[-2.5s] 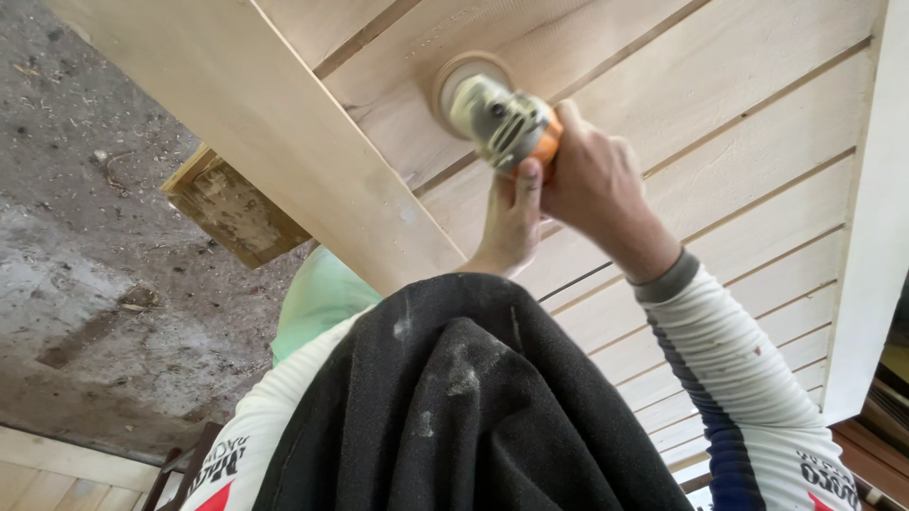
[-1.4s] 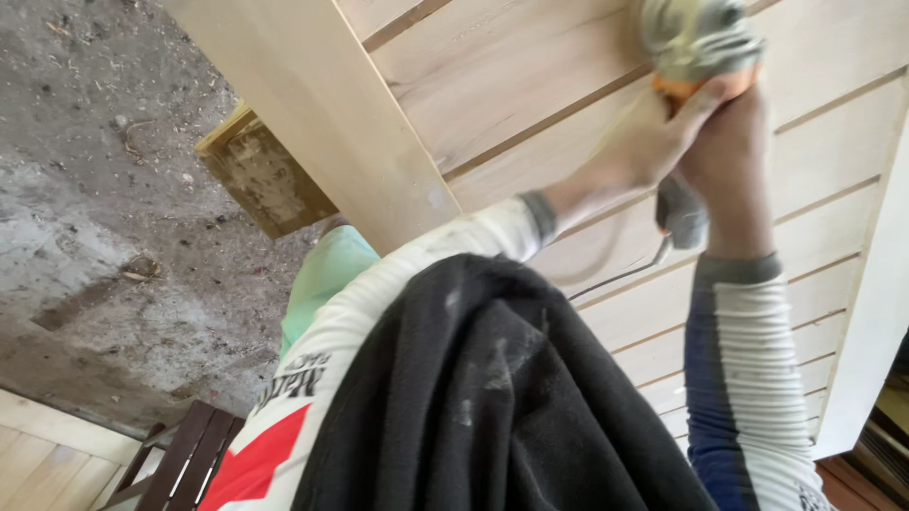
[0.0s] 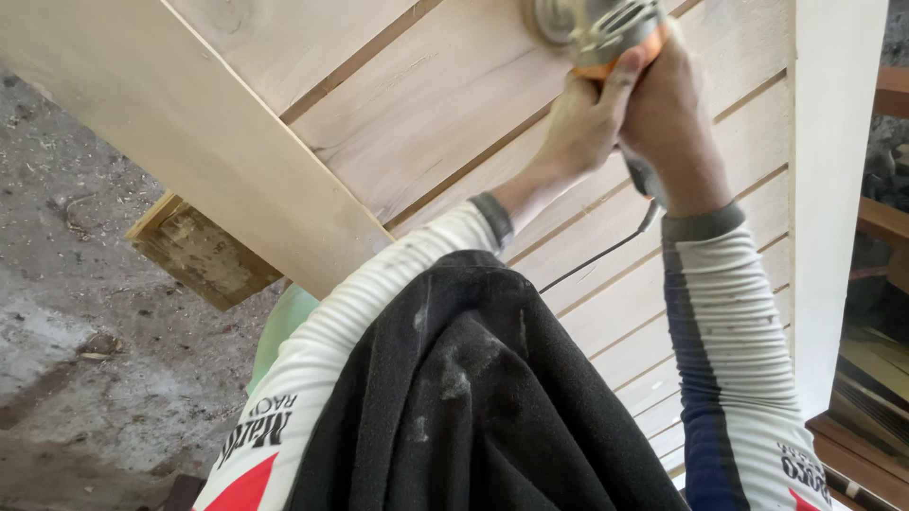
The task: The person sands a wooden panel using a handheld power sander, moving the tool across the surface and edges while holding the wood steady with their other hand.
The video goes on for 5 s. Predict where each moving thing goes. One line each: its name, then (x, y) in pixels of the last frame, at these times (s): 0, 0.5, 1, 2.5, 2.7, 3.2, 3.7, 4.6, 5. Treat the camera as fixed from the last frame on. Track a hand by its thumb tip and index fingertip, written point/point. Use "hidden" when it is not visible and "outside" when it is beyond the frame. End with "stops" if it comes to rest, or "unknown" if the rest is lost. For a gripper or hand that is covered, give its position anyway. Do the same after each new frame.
orange and gray corded power sander: (619, 57) outside (558, 96) (613, 30) (647, 7) (695, 63) (511, 137) outside (714, 53)
left hand: (631, 54)/(612, 67) outside/(724, 37) (560, 98)/(565, 94) (628, 17)/(600, 37) outside/(647, 21) outside/(730, 11) (499, 155)/(506, 119) outside/(602, 16) outside
right hand: (595, 67)/(627, 30) outside (520, 115)/(552, 77) (599, 41)/(624, 19) (639, 17)/(660, 13) outside (479, 156)/(514, 117) (599, 21)/outside outside

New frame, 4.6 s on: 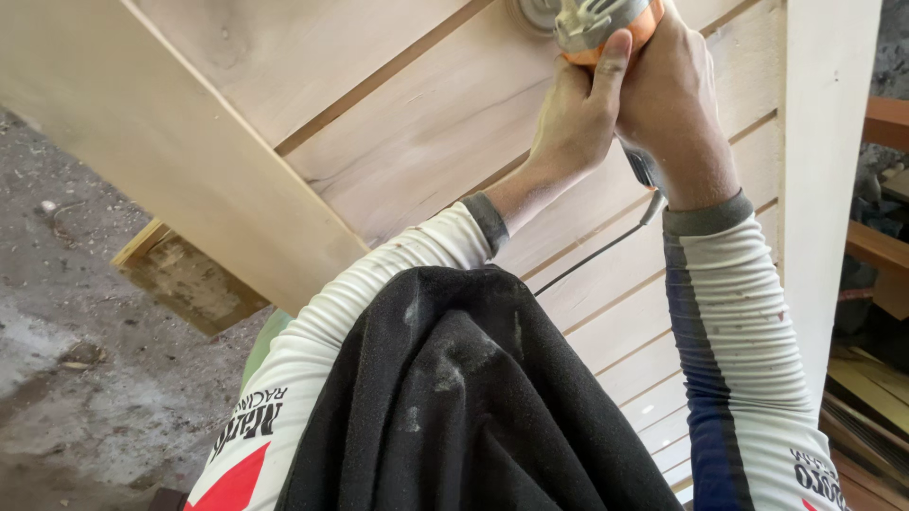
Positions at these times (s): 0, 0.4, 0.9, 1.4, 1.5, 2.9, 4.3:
orange and gray corded power sander: (611, 40) (697, 90) (685, 5) (481, 124) (461, 118) (635, 61) (467, 173)
left hand: (620, 37)/(592, 52) outside/(689, 19) outside/(689, 42) (472, 136)/(485, 115) (449, 135)/(471, 111) outside/(618, 9) (459, 167)/(463, 173)
right hand: (588, 59)/(623, 33) (671, 4)/outside (660, 21)/(680, 19) (452, 144)/(491, 105) (429, 148)/(471, 106) outside (446, 185)/(486, 176)

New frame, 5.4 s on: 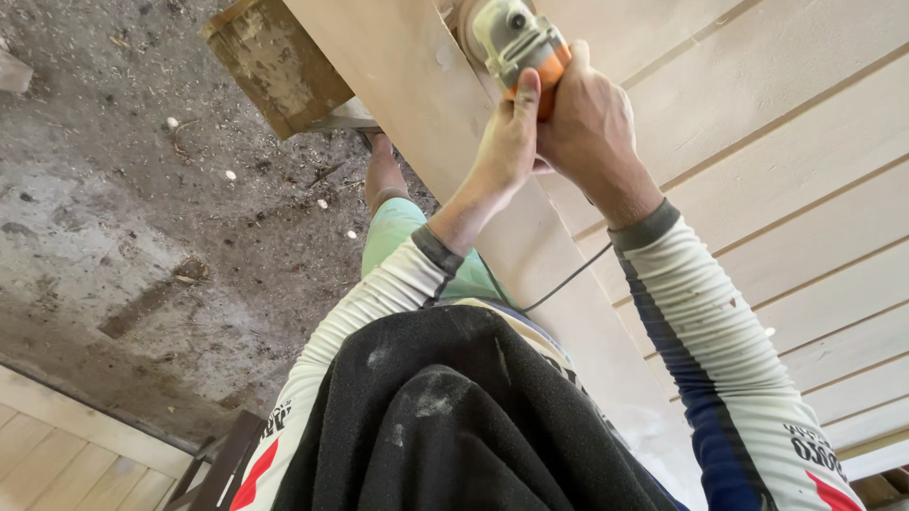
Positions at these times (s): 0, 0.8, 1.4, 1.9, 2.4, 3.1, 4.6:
orange and gray corded power sander: (537, 71) (607, 130) (566, 168) (682, 117) (823, 34) (826, 13) (766, 65)
left hand: (525, 75)/(548, 79) (600, 143)/(605, 129) (566, 184)/(578, 150) (683, 137)/(682, 118) (855, 35)/(823, 30) (860, 3)/(843, 12) (764, 82)/(749, 86)
right hand: (513, 101)/(564, 76) (586, 146)/(623, 116) (561, 187)/(593, 150) (656, 136)/(696, 96) (792, 56)/(841, 16) (776, 41)/outside (715, 89)/(765, 47)

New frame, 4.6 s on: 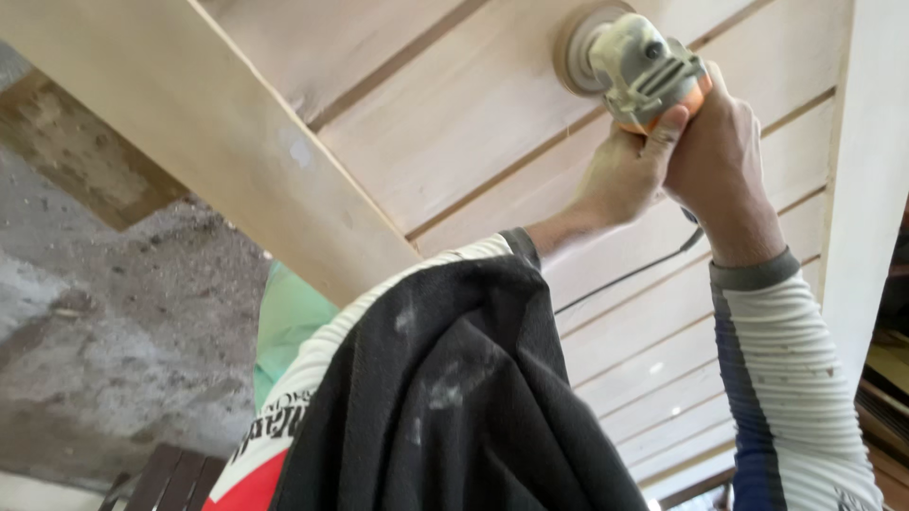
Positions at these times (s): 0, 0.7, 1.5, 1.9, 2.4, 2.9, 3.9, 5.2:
orange and gray corded power sander: (673, 105) (764, 5) (487, 195) (506, 178) (595, 120) (709, 51) (520, 170) (650, 85)
left hand: (672, 118)/(660, 123) outside/(773, 65) (477, 211)/(499, 192) (500, 201)/(522, 173) (595, 133)/(592, 122) (734, 51)/(719, 75) (502, 183)/(523, 166) (658, 89)/(645, 91)
right hand: (635, 122)/(672, 90) (737, 17)/outside (464, 210)/(501, 187) (495, 195)/(520, 157) (567, 134)/(604, 111) (686, 71)/(717, 37) (486, 190)/(530, 157) (616, 104)/(659, 67)

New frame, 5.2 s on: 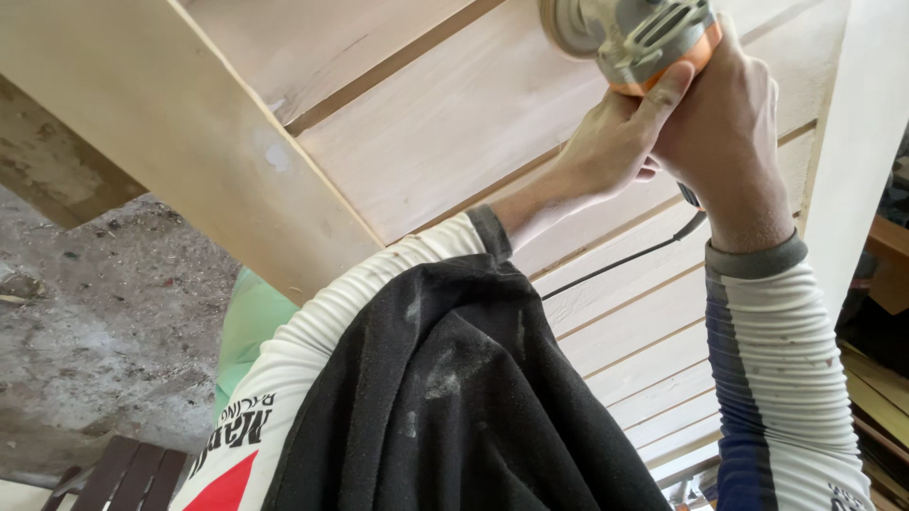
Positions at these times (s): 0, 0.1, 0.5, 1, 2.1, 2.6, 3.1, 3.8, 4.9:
orange and gray corded power sander: (666, 61) (681, 51) (748, 8) (721, 96) (752, 0) (699, 32) (452, 116) outside (449, 107)
left hand: (678, 64)/(656, 71) (698, 52)/(677, 57) outside/(763, 72) (763, 83)/(723, 119) outside/(756, 32) (733, 27)/(676, 87) (440, 129)/(460, 124) (657, 78)/(620, 50) (440, 123)/(465, 106)
right hand: (631, 79)/(677, 42) (647, 70)/(690, 32) (770, 36)/(810, 13) (686, 94)/(727, 61) outside (661, 49)/(697, 28) (436, 140)/(475, 114) (683, 15)/outside (436, 128)/(476, 104)

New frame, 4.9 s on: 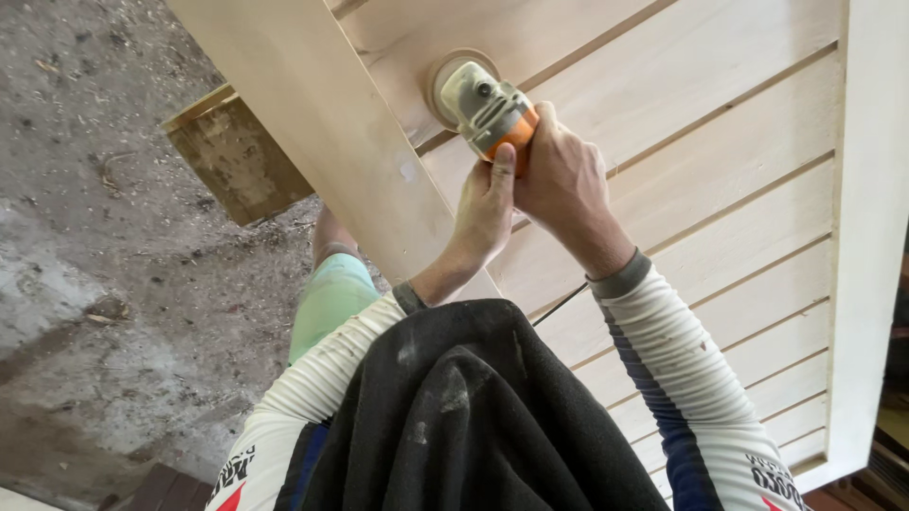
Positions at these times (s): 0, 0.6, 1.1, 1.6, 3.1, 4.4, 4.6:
orange and gray corded power sander: (510, 135) (629, 78) (732, 32) (540, 150) (550, 54) (468, 107) (465, 128)
left hand: (505, 147)/(519, 135) (629, 86)/(623, 107) (764, 25)/(734, 79) (539, 162)/(550, 159) (548, 77)/(542, 85) (457, 107)/(486, 125) (454, 127)/(482, 155)
right hand: (498, 152)/(534, 132) (609, 87)/(641, 76) (715, 46)/(737, 34) (524, 160)/(553, 133) (546, 78)/(558, 61) (447, 130)/(491, 121) (441, 149)/(486, 134)

